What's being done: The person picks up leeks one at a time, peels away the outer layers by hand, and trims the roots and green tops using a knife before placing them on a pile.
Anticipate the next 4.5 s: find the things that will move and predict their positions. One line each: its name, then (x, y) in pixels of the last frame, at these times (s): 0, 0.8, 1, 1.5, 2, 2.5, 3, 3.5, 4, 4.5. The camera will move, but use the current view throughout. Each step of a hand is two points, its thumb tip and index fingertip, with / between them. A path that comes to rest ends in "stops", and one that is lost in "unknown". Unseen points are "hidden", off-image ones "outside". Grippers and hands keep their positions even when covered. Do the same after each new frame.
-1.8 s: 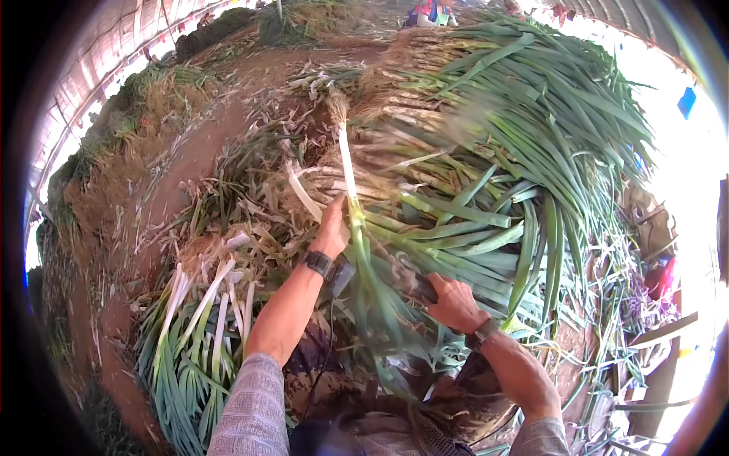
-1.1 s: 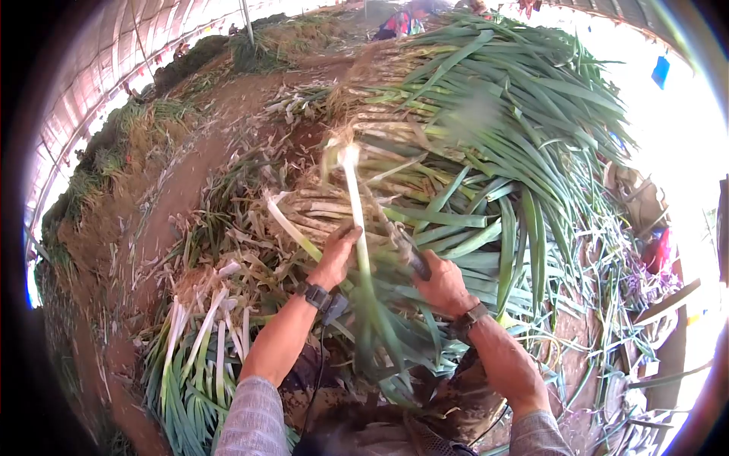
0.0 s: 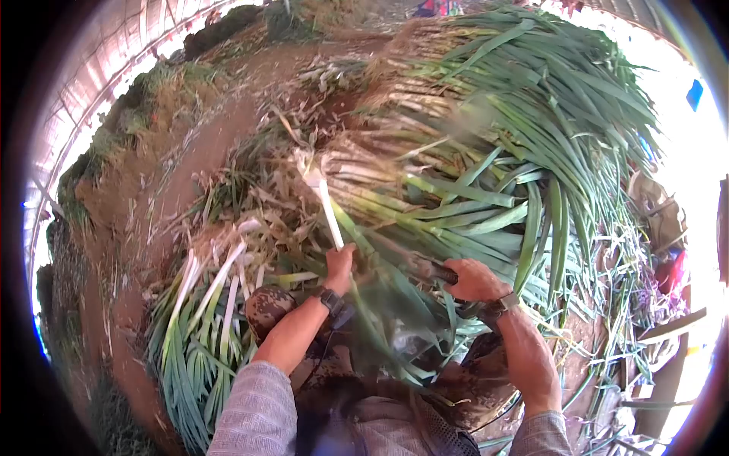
knife with black handle: (412, 262) (414, 284) (416, 272) (421, 262) (416, 271) (406, 265) (418, 266) (411, 262) (412, 257) (409, 235)
bunch of leeks: (347, 264) (342, 245) (342, 241) (362, 233) (361, 237) (356, 241) (357, 234) (356, 233) (361, 225) (375, 228)
left hand: (353, 239)/(353, 247) (347, 218)/(343, 224) (341, 211)/(337, 214) (354, 206)/(356, 209) (354, 209)/(352, 219) (350, 219)/(347, 225) (350, 204)/(350, 208) (344, 197)/(357, 193) (341, 190)/(356, 185) (364, 212)/(375, 209)
right hand: (448, 282)/(448, 268) (452, 302)/(447, 290) (449, 295)/(448, 277) (447, 282)/(448, 267) (446, 287)/(443, 270) (433, 277)/(433, 265) (445, 284)/(444, 267) (443, 283)/(440, 263) (442, 281)/(441, 260) (434, 261)/(436, 243)

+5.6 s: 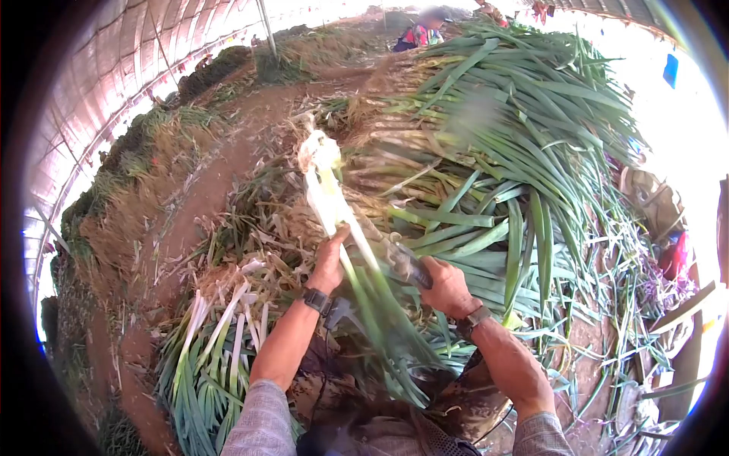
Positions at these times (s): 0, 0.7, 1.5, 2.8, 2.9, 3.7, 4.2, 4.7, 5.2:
knife with black handle: (392, 251) (393, 244) (392, 246) (415, 281) (415, 288) (419, 289) (425, 290) (445, 270) (451, 295)
bunch of leeks: (359, 262) (353, 267) (350, 273) (206, 224) (144, 226) hidden hidden hidden hidden
bunch of leeks: hidden hidden hidden hidden hidden hidden (370, 258) (398, 262) (391, 265)
left hand: (347, 222)/(355, 224) (328, 215)/(353, 227) (330, 215)/(350, 230) (146, 142)/(155, 148) (92, 134)/(101, 138) (299, 256)/(297, 264) (349, 236)/(346, 237) (389, 233)/(391, 237) (366, 245)/(376, 247)
right hand: (421, 283)/(422, 263) (422, 278)/(423, 258) (425, 282)/(424, 261) (440, 302)/(445, 289) (434, 301)/(440, 293) (439, 304)/(448, 296) (449, 312)/(452, 296) (460, 295)/(465, 275) (476, 310)/(477, 297)

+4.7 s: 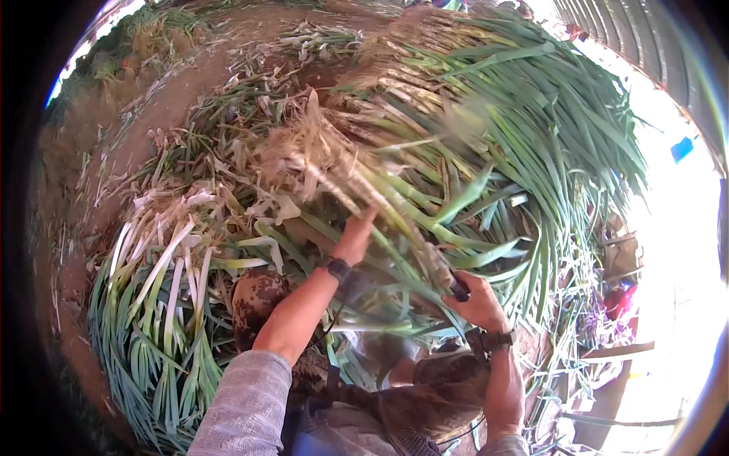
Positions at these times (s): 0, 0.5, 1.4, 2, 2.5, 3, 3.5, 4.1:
knife with black handle: (435, 262) (431, 288) (392, 253) (397, 281) (395, 292) (381, 270) (381, 264) (373, 271)
bunch of leeks: (376, 234) (367, 236) (357, 226) (324, 234) (332, 239) (337, 236) (361, 268) (364, 275)
left hand: (378, 201)/(372, 202) (347, 207)/(354, 210) (348, 218)/(361, 215) (296, 193)/(306, 197) (320, 208)/(316, 209) (318, 215)/(330, 221) (354, 258)/(359, 262) (365, 274)/(368, 277)
right hand: (446, 294)/(455, 273) (456, 312)/(457, 296) (416, 275)/(415, 254) (424, 304)/(422, 282) (424, 313)/(424, 299) (405, 292)/(407, 274) (403, 291)/(404, 265) (399, 292)/(400, 272)

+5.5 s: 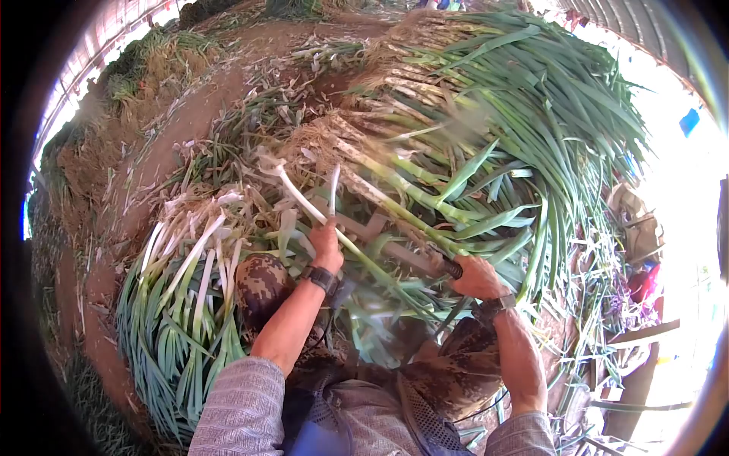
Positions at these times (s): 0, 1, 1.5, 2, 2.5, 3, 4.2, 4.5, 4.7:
knife with black handle: (426, 250) (437, 256) (438, 257) (439, 264) (422, 250) (398, 234) (386, 233) (410, 248) (424, 254)
bunch of leeks: (347, 244) (375, 230) (345, 229) (342, 232) (345, 234) (337, 234) (339, 239) (340, 236) (343, 231)
left hand: (333, 210)/(331, 214) (380, 185)/(376, 196) (338, 182)/(341, 191) (333, 186)/(335, 197) (332, 190)/(346, 197) (325, 196)/(343, 199) (336, 202)/(342, 209) (331, 198)/(334, 200) (333, 187)/(334, 190)
right hand: (454, 276)/(455, 263) (460, 284)/(462, 271) (464, 282)/(466, 269) (468, 285)/(470, 273) (452, 266)/(450, 254) (420, 251)/(419, 234) (403, 248)/(408, 232) (437, 267)/(441, 251) (450, 274)/(453, 261)

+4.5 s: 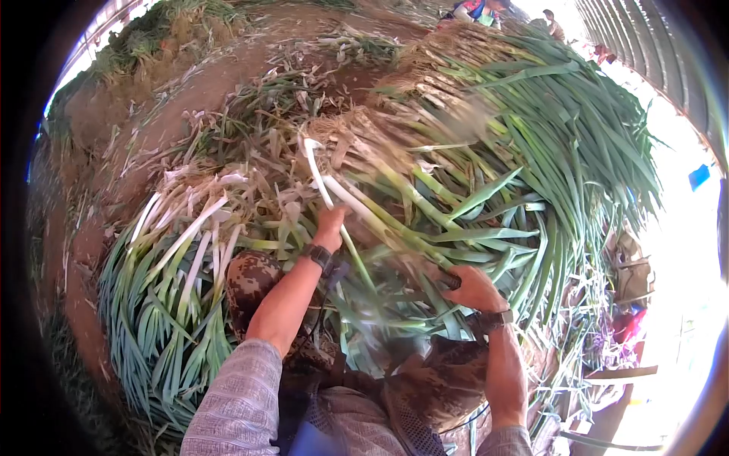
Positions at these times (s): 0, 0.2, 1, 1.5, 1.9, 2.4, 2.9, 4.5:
knife with black handle: (419, 266) (432, 273) (393, 221) (429, 274) (432, 273) (399, 248) (399, 239) (423, 273)
bunch of leeks: (346, 239) (350, 235) (363, 222) (356, 232) (346, 242) (351, 238) (353, 238) (373, 268)
left hand: (343, 199)/(345, 201) (347, 189)/(348, 192) (356, 186)/(370, 189) (329, 183)/(329, 187) (328, 193)/(328, 194) (345, 200)/(346, 202) (348, 206)/(346, 207) (370, 237)/(371, 232)
right hand: (444, 290)/(450, 274) (455, 298)/(459, 285) (410, 250)/(418, 229) (452, 302)/(452, 285) (453, 307)/(455, 293) (418, 268)/(427, 260) (423, 261)/(428, 251) (448, 299)/(451, 281)

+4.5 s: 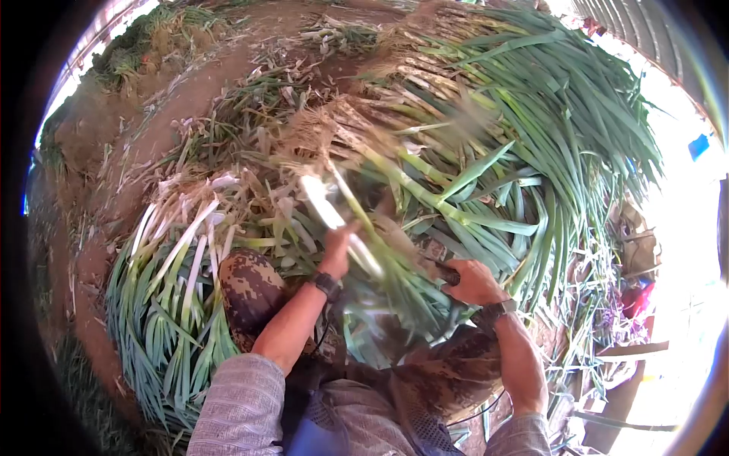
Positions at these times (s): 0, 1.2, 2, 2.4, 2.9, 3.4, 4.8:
knife with black handle: (417, 258) (412, 235) (416, 265) (412, 262) (397, 256) (398, 247) (402, 206)
bunch of leeks: (367, 256) (381, 252) (367, 245) (340, 212) (333, 208) (334, 202) (370, 218)
left hand: (360, 225)/(362, 220) (369, 217)/(374, 212) (350, 190)/(353, 188) (321, 140)/(329, 139) (321, 142)/(324, 140) (325, 136)/(319, 135) (355, 142)/(366, 154)
right hand: (445, 283)/(447, 264) (428, 259)/(436, 238) (442, 287)/(442, 269) (444, 289)/(444, 271) (423, 287)/(426, 266) (424, 278)/(427, 260) (424, 245)/(438, 216)

